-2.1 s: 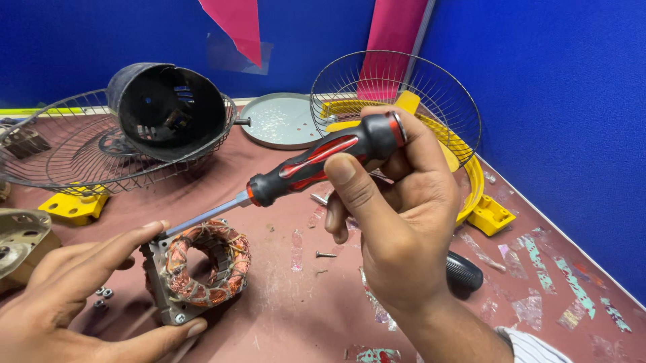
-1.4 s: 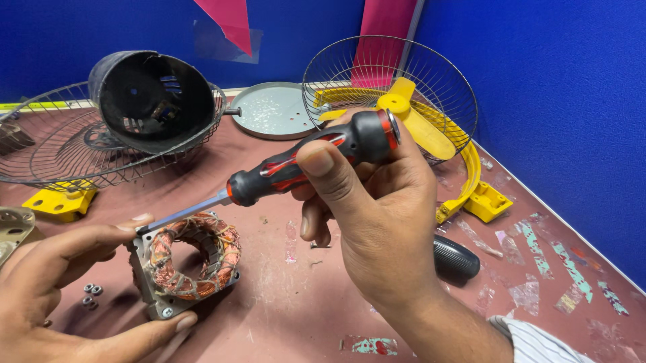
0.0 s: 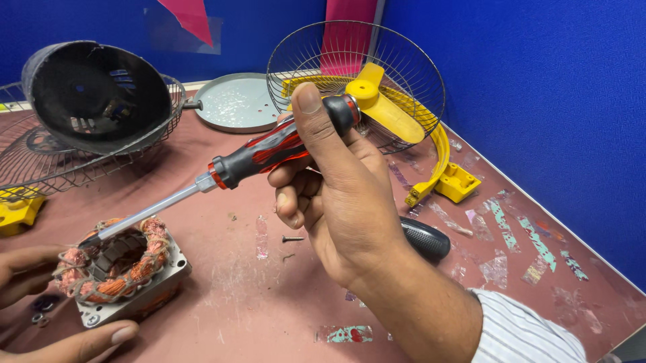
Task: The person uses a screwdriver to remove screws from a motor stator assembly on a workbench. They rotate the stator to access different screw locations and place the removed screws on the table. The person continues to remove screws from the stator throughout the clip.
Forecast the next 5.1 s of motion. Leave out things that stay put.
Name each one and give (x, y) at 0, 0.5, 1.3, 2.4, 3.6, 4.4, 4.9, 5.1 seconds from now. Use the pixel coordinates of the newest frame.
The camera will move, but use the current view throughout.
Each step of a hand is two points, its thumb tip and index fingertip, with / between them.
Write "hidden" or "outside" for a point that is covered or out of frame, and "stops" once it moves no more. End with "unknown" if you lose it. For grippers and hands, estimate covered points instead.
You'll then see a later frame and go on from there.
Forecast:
red and black screwdriver: (232, 169) (232, 178) (253, 151) (251, 168) (254, 170) (280, 158) (270, 157) (272, 162)
motor stator with copper windings: (121, 268) (127, 265) (99, 260) (124, 263) (130, 263) (125, 264) (114, 267) (95, 262)
left hand: (127, 329)/(57, 255) (141, 312)/(55, 219) (110, 311)/outside (149, 331)/(34, 193) (157, 327)/(53, 194) (154, 329)/(53, 198) (142, 336)/(35, 204) (135, 314)/(5, 188)
right hand: (317, 95)/(297, 144) (315, 98)/(293, 148) (336, 87)/(312, 137) (283, 126)/(282, 134) (252, 147)/(304, 66) (289, 111)/(333, 100) (269, 117)/(311, 105) (293, 103)/(316, 118)

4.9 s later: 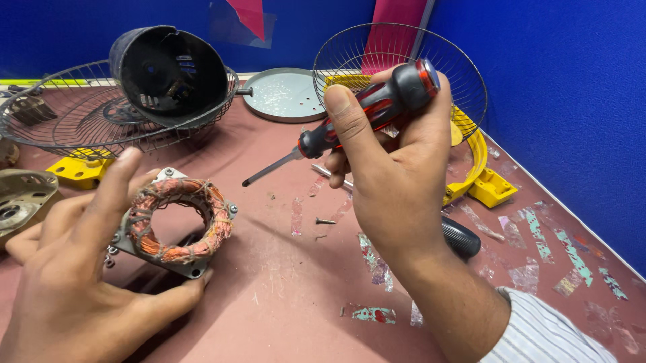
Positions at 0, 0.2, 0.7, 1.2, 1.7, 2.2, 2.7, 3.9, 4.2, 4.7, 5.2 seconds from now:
red and black screwdriver: (331, 134) (326, 143) (324, 140) (327, 141) (325, 144) (311, 148) (308, 151) (315, 143) (325, 140) (322, 136) (320, 142)
motor stator with copper windings: (176, 224) (162, 217) (148, 207) (146, 211) (177, 223) (172, 221) (172, 220) (169, 216) (160, 219) (159, 221) (175, 229)
left hand: (191, 290)/(122, 159) (191, 268)/(99, 143) (161, 247)/(98, 152) (181, 260)/(89, 143) (183, 278)/(138, 155) (180, 278)/(127, 154) (184, 276)/(129, 154) (184, 264)/(117, 150) (189, 266)/(117, 146) (173, 267)/(144, 163) (192, 279)/(141, 166)
right hand: (337, 96)/(374, 89) (355, 88)/(371, 105) (362, 88)/(367, 106) (362, 90)/(372, 106) (352, 91)/(368, 106) (332, 100)/(354, 103) (326, 107)/(354, 100) (325, 112)/(361, 74) (322, 111)/(337, 89) (322, 114)/(342, 87) (327, 111)/(342, 88)

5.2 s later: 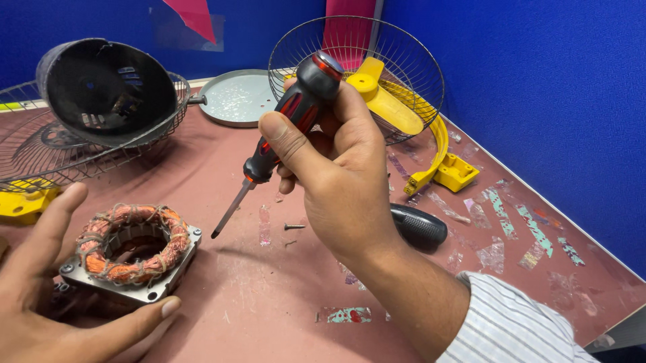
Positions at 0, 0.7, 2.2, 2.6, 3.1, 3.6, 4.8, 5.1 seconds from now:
red and black screwdriver: (268, 151) (272, 154) (270, 155) (275, 159) (282, 159) (279, 141) (268, 149) (279, 149)
motor stator with copper windings: (133, 256) (139, 261) (135, 273) (135, 277) (140, 277) (107, 266) (114, 265) (113, 265)
left hand: (158, 306)/(85, 193) (161, 312)/(98, 197) (143, 314)/(86, 227) (138, 317)/(92, 229) (140, 320)/(99, 233) (121, 302)/(57, 222) (112, 304)/(79, 228) (109, 305)/(78, 224)
right hand: (269, 120)/(285, 92) (274, 121)/(288, 93) (303, 113)/(301, 124) (313, 111)/(307, 127) (317, 110)/(310, 128) (320, 93)/(326, 100) (309, 102)/(311, 109) (309, 94)/(311, 103)

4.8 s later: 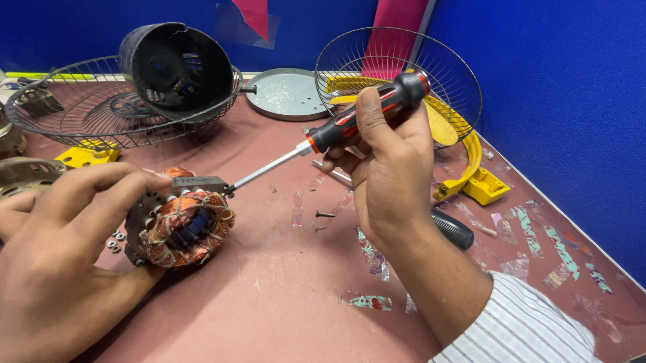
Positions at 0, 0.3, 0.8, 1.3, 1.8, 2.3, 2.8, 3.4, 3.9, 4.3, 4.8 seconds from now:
red and black screwdriver: (328, 134) (336, 136) (329, 140) (334, 142) (334, 136) (339, 138) (322, 136) (295, 154) (301, 173) (277, 177) (271, 166)
motor stator with copper windings: (182, 219) (182, 219) (180, 218) (183, 220) (183, 220) (182, 222) (182, 220) (184, 217) (181, 214) (179, 218) (194, 224)
left hand: (173, 254)/(162, 181) (171, 254)/(163, 177) (165, 259)/(161, 184) (158, 257)/(163, 190) (156, 257)/(161, 193) (154, 258)/(165, 190) (189, 257)/(151, 176) (195, 262)/(153, 177) (194, 259)/(156, 183) (190, 257)/(148, 179) (194, 266)/(164, 174)
right hand: (373, 96)/(371, 104) (374, 88)/(370, 99) (376, 94)/(368, 112) (382, 90)/(371, 109) (384, 90)/(373, 104) (385, 86)/(377, 98) (339, 107)/(361, 99) (276, 164)/(314, 132) (299, 183)/(326, 172) (277, 196)/(275, 183) (242, 194)/(266, 209)

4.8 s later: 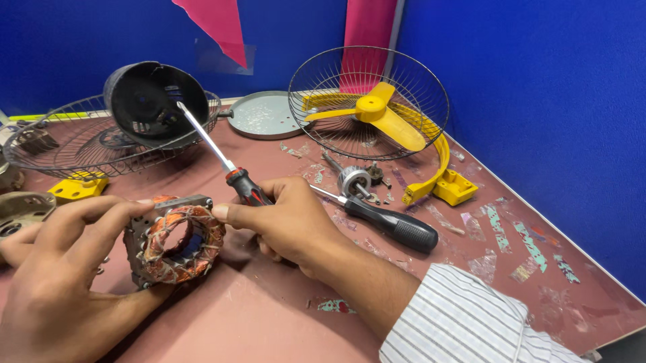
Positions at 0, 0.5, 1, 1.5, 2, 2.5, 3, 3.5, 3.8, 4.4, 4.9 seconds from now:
red and black screwdriver: (242, 185) (242, 185) (248, 185) (254, 179) (249, 178) (253, 181) (257, 178) (248, 180) (254, 172) (255, 202) (251, 206)
motor stator with copper windings: (176, 242) (186, 244) (193, 243) (198, 241) (197, 245) (204, 243) (199, 243) (182, 241) (172, 241) (177, 234) (175, 232)
left hand: (178, 280)/(146, 199) (180, 288)/(162, 217) (177, 270)/(167, 217) (192, 274)/(176, 221) (188, 272)/(176, 224) (189, 288)/(177, 223) (192, 282)/(174, 220) (184, 286)/(151, 210) (180, 284)/(140, 205) (183, 281)/(138, 198) (180, 273)/(138, 196)
right hand: (215, 212)/(241, 224) (223, 205)/(236, 223) (232, 207)/(241, 223) (235, 202)/(249, 219) (229, 211)/(246, 221) (239, 208)/(247, 222) (237, 210)/(238, 208) (229, 210)/(228, 209) (233, 205)/(234, 201) (268, 221)/(274, 212) (269, 230)/(269, 217)

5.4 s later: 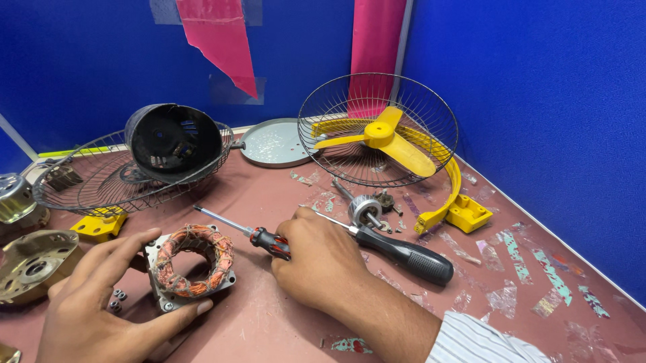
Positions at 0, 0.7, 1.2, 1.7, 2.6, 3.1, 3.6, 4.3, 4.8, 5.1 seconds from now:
red and black screwdriver: (264, 240) (265, 239) (266, 240) (266, 239) (271, 226) (265, 210) (255, 220) (263, 219) (255, 226) (276, 216)
motor stator with copper windings: (192, 265) (189, 264) (188, 264) (187, 264) (188, 259) (192, 264) (201, 272) (202, 263) (203, 254) (196, 259)
left hand: (197, 309)/(155, 234) (196, 304)/(153, 231) (195, 303)/(150, 232) (197, 302)/(154, 233) (195, 296)/(149, 232) (191, 310)/(164, 228) (181, 315)/(158, 211) (206, 304)/(181, 239) (205, 296)/(187, 222) (192, 306)/(166, 218)
right hand: (283, 262)/(283, 248) (284, 261)/(285, 250) (284, 264)/(286, 251) (284, 264)/(288, 255) (270, 248)/(285, 238) (250, 229)/(260, 241) (228, 247)/(236, 242) (233, 242)/(248, 244) (235, 231)/(241, 256) (273, 228)/(267, 229)

